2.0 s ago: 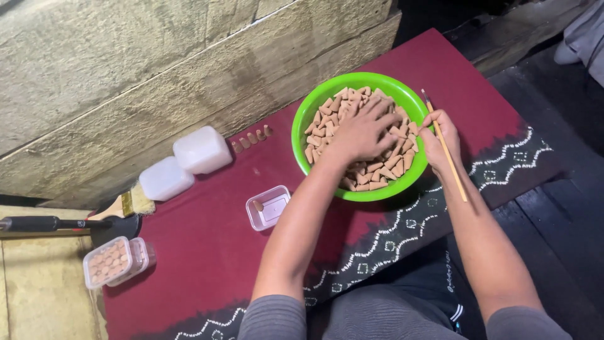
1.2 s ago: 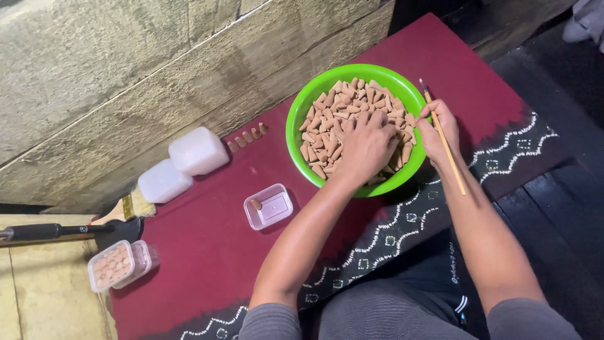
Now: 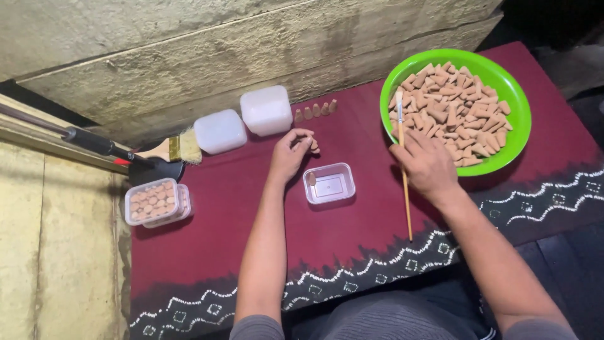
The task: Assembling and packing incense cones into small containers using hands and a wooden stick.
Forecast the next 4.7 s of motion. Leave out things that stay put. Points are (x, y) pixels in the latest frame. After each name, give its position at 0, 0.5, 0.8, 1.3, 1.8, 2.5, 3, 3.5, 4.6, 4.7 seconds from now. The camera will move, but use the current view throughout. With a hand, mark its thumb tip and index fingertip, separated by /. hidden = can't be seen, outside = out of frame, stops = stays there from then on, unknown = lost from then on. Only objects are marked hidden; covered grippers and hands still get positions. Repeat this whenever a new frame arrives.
tan incense cone: (313, 144) (319, 142) (315, 142) (315, 134) (318, 133) stops
left hand: (312, 139)/(314, 133) (319, 139)/(319, 130) (314, 137)/(316, 130) (320, 141)/(318, 125) stops
right hand: (395, 153)/(393, 147) (371, 140)/(360, 134) (365, 144)/(361, 140) (367, 142)/(360, 142) (359, 149)/(356, 150) (360, 151)/(356, 151) (357, 149)/(354, 149) (359, 148)/(354, 146) (360, 152)/(355, 149) (356, 154)/(351, 152)

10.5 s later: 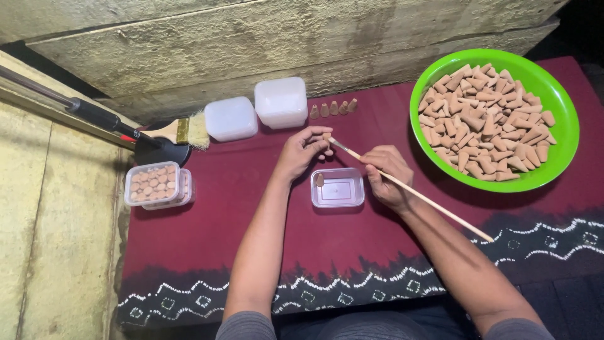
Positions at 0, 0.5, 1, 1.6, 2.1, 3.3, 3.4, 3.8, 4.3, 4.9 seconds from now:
thin long wooden paintbrush: (411, 190) (419, 175) (422, 174) (422, 176) (411, 185) (411, 190) (406, 190) (409, 188) (407, 186) (418, 160)
right hand: (367, 164)/(360, 160) (375, 155)/(370, 154) (376, 154)/(371, 155) (376, 155)/(370, 155) (368, 163)/(362, 160) (367, 166)/(362, 164) (363, 171)/(358, 169) (369, 162)/(363, 160) (364, 164)/(357, 161) (382, 143)/(376, 140)

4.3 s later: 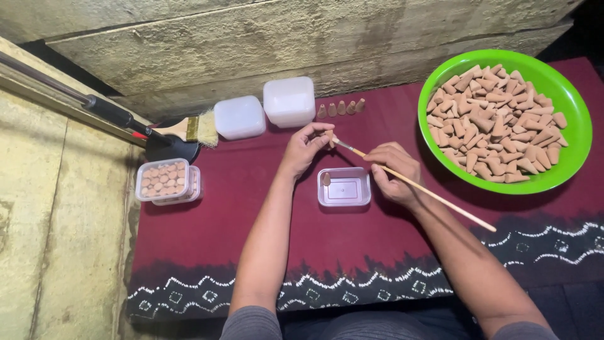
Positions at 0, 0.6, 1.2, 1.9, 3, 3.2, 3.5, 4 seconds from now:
thin long wooden paintbrush: (414, 185) (425, 160) (429, 154) (428, 153) (428, 153) (431, 156) (443, 180) (415, 188)
tan incense cone: (330, 137) (340, 136) (351, 180) (344, 181) (336, 181) stops
left hand: (329, 136)/(332, 124) (333, 137)/(339, 127) (346, 175)/(348, 169) (345, 179)/(335, 176) (335, 168)/(324, 168) (334, 172)/(332, 166) (325, 171)/(326, 165) (327, 176)/(332, 171)
right hand: (371, 163)/(364, 160) (390, 142)/(383, 139) (391, 142)/(385, 138) (390, 140)/(384, 137) (389, 141)/(383, 139) (394, 142)/(386, 140) (385, 158)/(380, 165) (366, 179)/(371, 189)

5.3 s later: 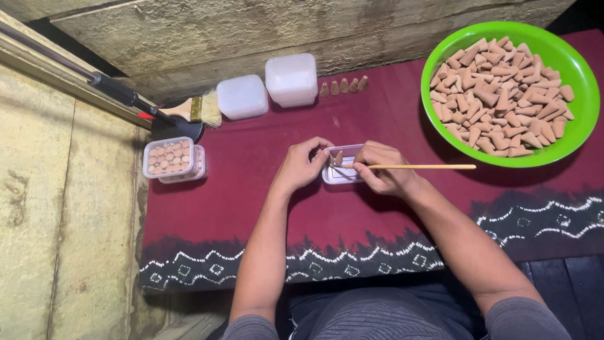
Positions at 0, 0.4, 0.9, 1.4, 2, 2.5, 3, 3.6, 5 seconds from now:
thin long wooden paintbrush: (404, 167) (418, 161) (422, 159) (424, 146) (423, 149) (419, 155) (416, 157) (491, 200) (549, 171)
left hand: (326, 152)/(334, 147) (326, 152)/(334, 146) (332, 157)/(337, 146) (339, 159)/(336, 158) (342, 150)/(339, 154) (335, 150)/(335, 149) (325, 151)/(329, 143) (322, 143)/(327, 135) (493, 198)/(497, 175)
right hand: (354, 163)/(357, 169) (365, 155)/(371, 166) (369, 151)/(376, 163) (373, 144)/(380, 158) (373, 146)/(378, 159) (368, 148)/(373, 159) (367, 150)/(371, 161) (457, 165)/(443, 160) (532, 153)/(543, 142)

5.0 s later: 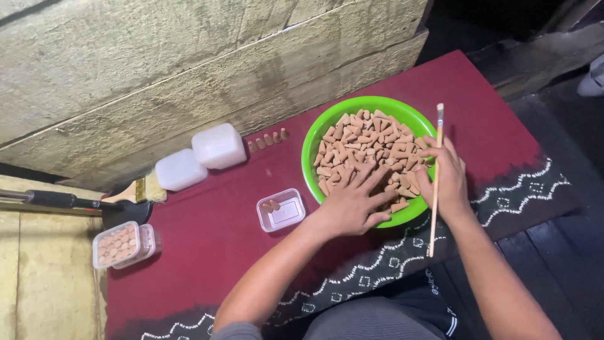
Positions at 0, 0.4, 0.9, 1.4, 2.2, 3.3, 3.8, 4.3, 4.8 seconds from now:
thin long wooden paintbrush: (436, 179) (433, 181) (434, 183) (440, 182) (443, 184) (450, 187) stops
left hand: (390, 217)/(393, 195) (376, 169)/(384, 150) (352, 133)/(354, 110) (358, 152)/(350, 126) (406, 212)/(405, 182) (405, 212)/(407, 185) (405, 213)/(407, 185) (400, 194)/(410, 167) (350, 156)/(346, 150)
right hand: (421, 168)/(424, 157) (418, 167)/(417, 158) (419, 168)/(417, 160) (428, 166)/(423, 162) (431, 167)/(426, 163) (436, 173)/(438, 168) (436, 173)/(434, 169) stops

